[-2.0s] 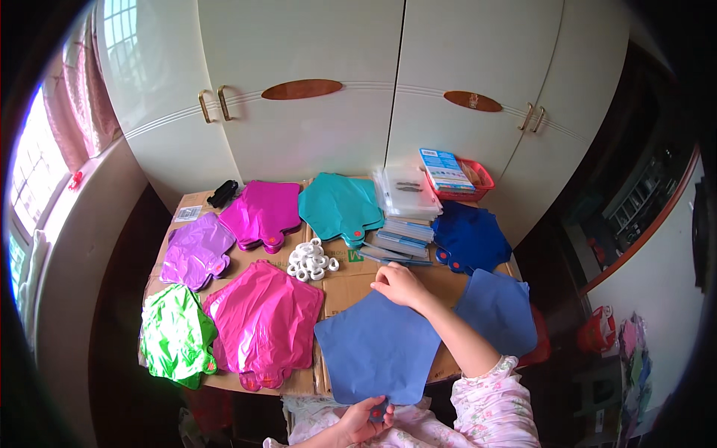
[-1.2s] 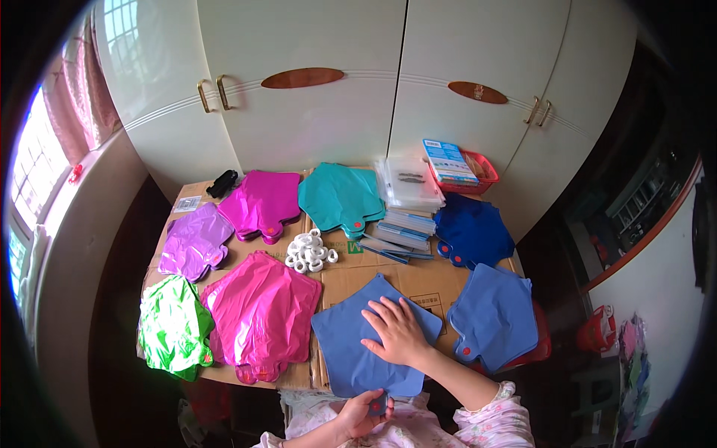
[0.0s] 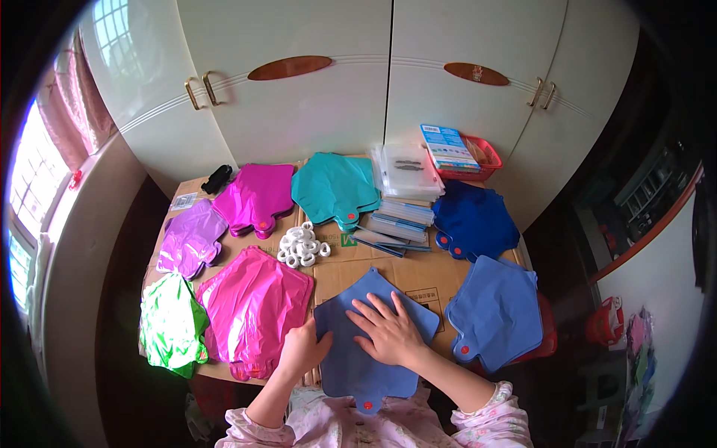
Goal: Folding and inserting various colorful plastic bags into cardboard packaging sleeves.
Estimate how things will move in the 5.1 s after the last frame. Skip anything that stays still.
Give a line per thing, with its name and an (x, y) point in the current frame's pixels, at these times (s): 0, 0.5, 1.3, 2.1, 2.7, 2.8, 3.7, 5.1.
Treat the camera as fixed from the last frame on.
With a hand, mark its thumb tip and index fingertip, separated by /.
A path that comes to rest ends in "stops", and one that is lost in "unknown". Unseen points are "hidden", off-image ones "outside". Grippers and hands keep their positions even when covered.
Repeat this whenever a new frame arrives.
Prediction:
stack of blue and pink foil balloons: (373, 339) (379, 340) (381, 340) (381, 340) (381, 341) (381, 342) (380, 341) (381, 327)
left hand: (331, 334)/(319, 330) (354, 361)/(346, 356) (365, 362)/(360, 354) (358, 351)/(358, 324) (353, 365)/(353, 306) (352, 367)/(352, 305) (349, 347)/(343, 287) (355, 388)/(354, 334)
right hand: (359, 339)/(351, 312) (360, 342)/(355, 313) (368, 331)/(365, 308) (373, 319)/(379, 315) (373, 320)/(378, 316) (373, 320)/(378, 315) (363, 344)/(371, 317) (365, 339)/(371, 300)

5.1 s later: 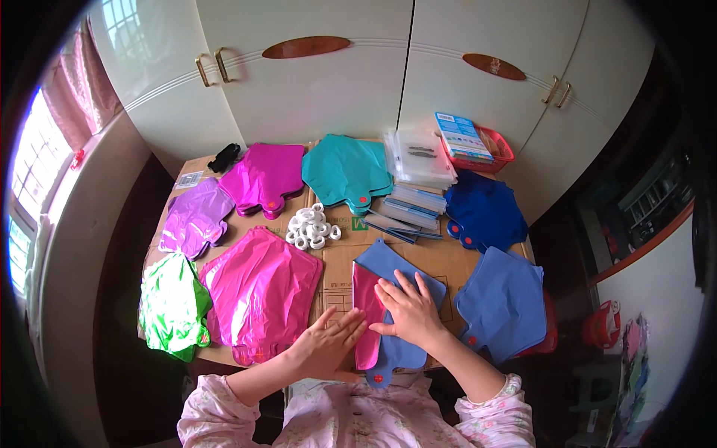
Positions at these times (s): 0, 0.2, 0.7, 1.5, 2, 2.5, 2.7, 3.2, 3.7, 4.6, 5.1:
left hand: (361, 376)/(363, 320) (354, 399)/(364, 346) (352, 410)/(366, 357) (353, 410)/(366, 356) (354, 410)/(367, 359) (354, 328)/(361, 302) (359, 314)/(365, 274) (362, 331)/(370, 279) (367, 356)/(381, 298) (372, 351)/(376, 299) (376, 367)/(381, 299)
right hand: (372, 326)/(380, 286) (372, 325)/(380, 286) (364, 344)/(355, 330) (366, 299)/(359, 276) (361, 288)/(358, 264) (366, 282)/(361, 256) (378, 274)/(374, 249) (415, 304)/(422, 277) (402, 290)/(416, 271) (414, 308)/(437, 269) (412, 313)/(433, 281)

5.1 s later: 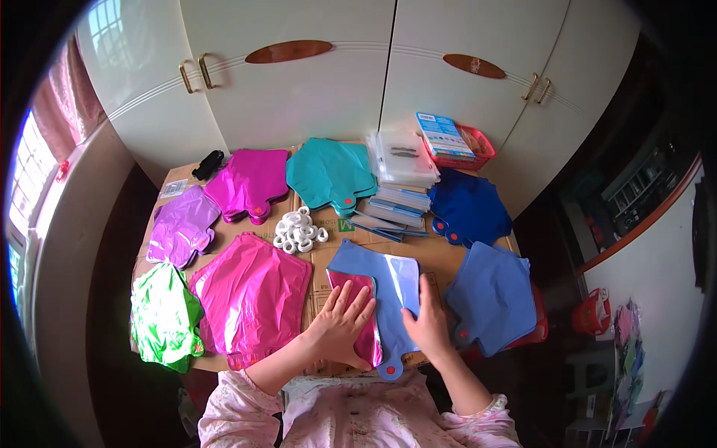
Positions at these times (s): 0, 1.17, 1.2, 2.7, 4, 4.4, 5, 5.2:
stack of blue and pink foil balloons: (380, 308) (366, 302) stops
left hand: (371, 366)/(371, 298) (359, 287)/(349, 287) (358, 285)/(348, 286) (348, 292)/(342, 287) (373, 296)/(371, 266) (362, 277)/(351, 257) (375, 305)/(380, 290) (379, 312)/(382, 296)
right hand: (403, 311)/(421, 278) (370, 327)/(368, 303) (370, 327)/(368, 303) (372, 332)/(371, 312) (371, 335)/(368, 315) (370, 336)/(367, 313) (371, 336)/(365, 316) (371, 337)/(366, 319)

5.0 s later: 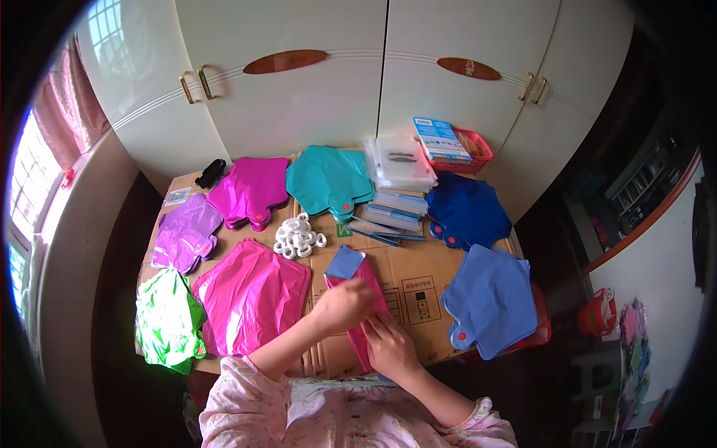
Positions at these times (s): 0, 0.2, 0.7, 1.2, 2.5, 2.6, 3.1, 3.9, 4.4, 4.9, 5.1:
left hand: (374, 309)/(379, 294) (378, 315)/(381, 300) (370, 285)/(368, 264) (372, 280)/(361, 254) (364, 277)/(361, 255) (363, 277)/(359, 256) (385, 326)/(389, 295) (356, 281)/(334, 240) (350, 318)/(338, 297) (352, 311)/(336, 308) (352, 311)/(337, 308)
right hand: (370, 339)/(365, 320) (370, 340)/(365, 322) (371, 340)/(364, 319) (377, 358)/(373, 337) (374, 341)/(378, 337) (371, 341)/(373, 333) (376, 340)/(376, 334) (368, 340)/(371, 328) (367, 340)/(366, 324) (367, 334)/(361, 317) (366, 334)/(361, 318)

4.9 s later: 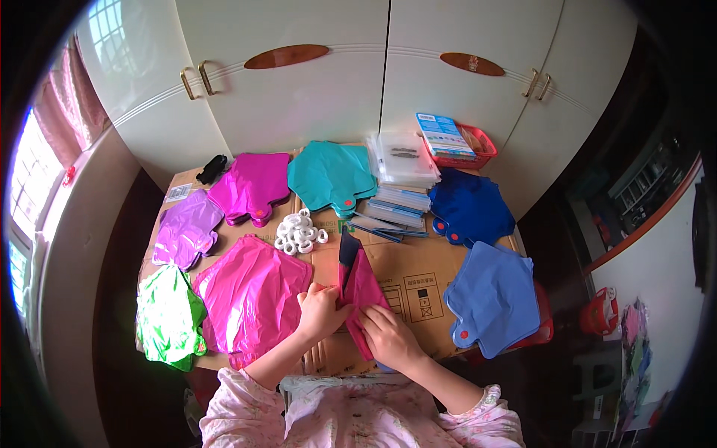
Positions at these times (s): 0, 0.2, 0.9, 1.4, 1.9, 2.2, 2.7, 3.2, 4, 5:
stack of blue and pink foil balloons: (364, 300) (364, 301) (363, 300) (366, 312) (373, 320) (379, 324) (381, 330) stops
left hand: (352, 308)/(337, 305) (353, 308)/(338, 305) (352, 309)/(340, 305) (350, 313)/(349, 306) (346, 319)/(356, 305) (346, 321)/(357, 307) (342, 325)/(356, 308) (341, 335)/(354, 310) (349, 350)/(352, 317) (354, 379)/(368, 339)
right hand: (368, 331)/(361, 314) (367, 332)/(361, 315) (367, 331)/(374, 306) (367, 330)/(377, 302) (367, 334)/(376, 308) (366, 333)/(374, 304) (365, 339)/(377, 302) (400, 333)/(387, 299) (383, 308)/(367, 304) (373, 340)/(361, 307)

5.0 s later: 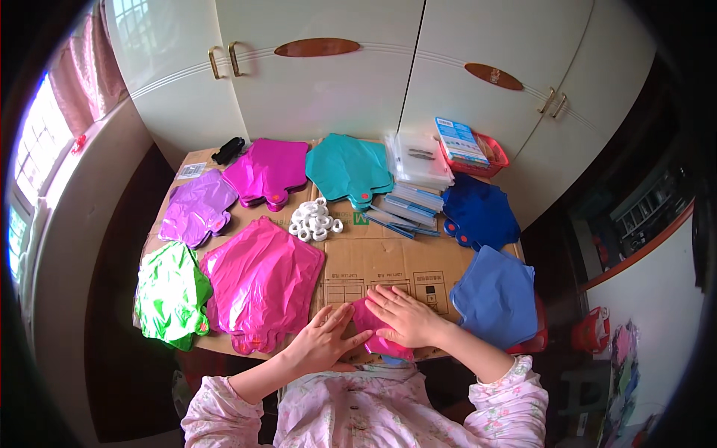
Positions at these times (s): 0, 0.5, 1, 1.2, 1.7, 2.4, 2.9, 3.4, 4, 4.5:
stack of blue and pink foil balloons: (382, 326) (378, 324) (377, 325) (377, 325) (377, 326) (381, 330) (381, 332) (380, 339) (362, 335) (351, 312)
left hand: (356, 369)/(374, 330) (354, 373)/(371, 346) (354, 369)/(363, 354) (357, 371)/(364, 353) (360, 365)/(364, 348) (353, 362)/(373, 344) (363, 363)/(367, 353) (356, 366)/(364, 358) (337, 327)/(337, 326) (326, 304)/(328, 307)
right hand: (378, 332)/(369, 298) (374, 352)/(367, 301) (375, 358)/(359, 311) (374, 358)/(357, 315) (372, 358)/(357, 313) (385, 326)/(388, 292) (383, 329)/(402, 290) (411, 357)/(390, 333) (382, 327)/(385, 319) (381, 296)/(372, 295)

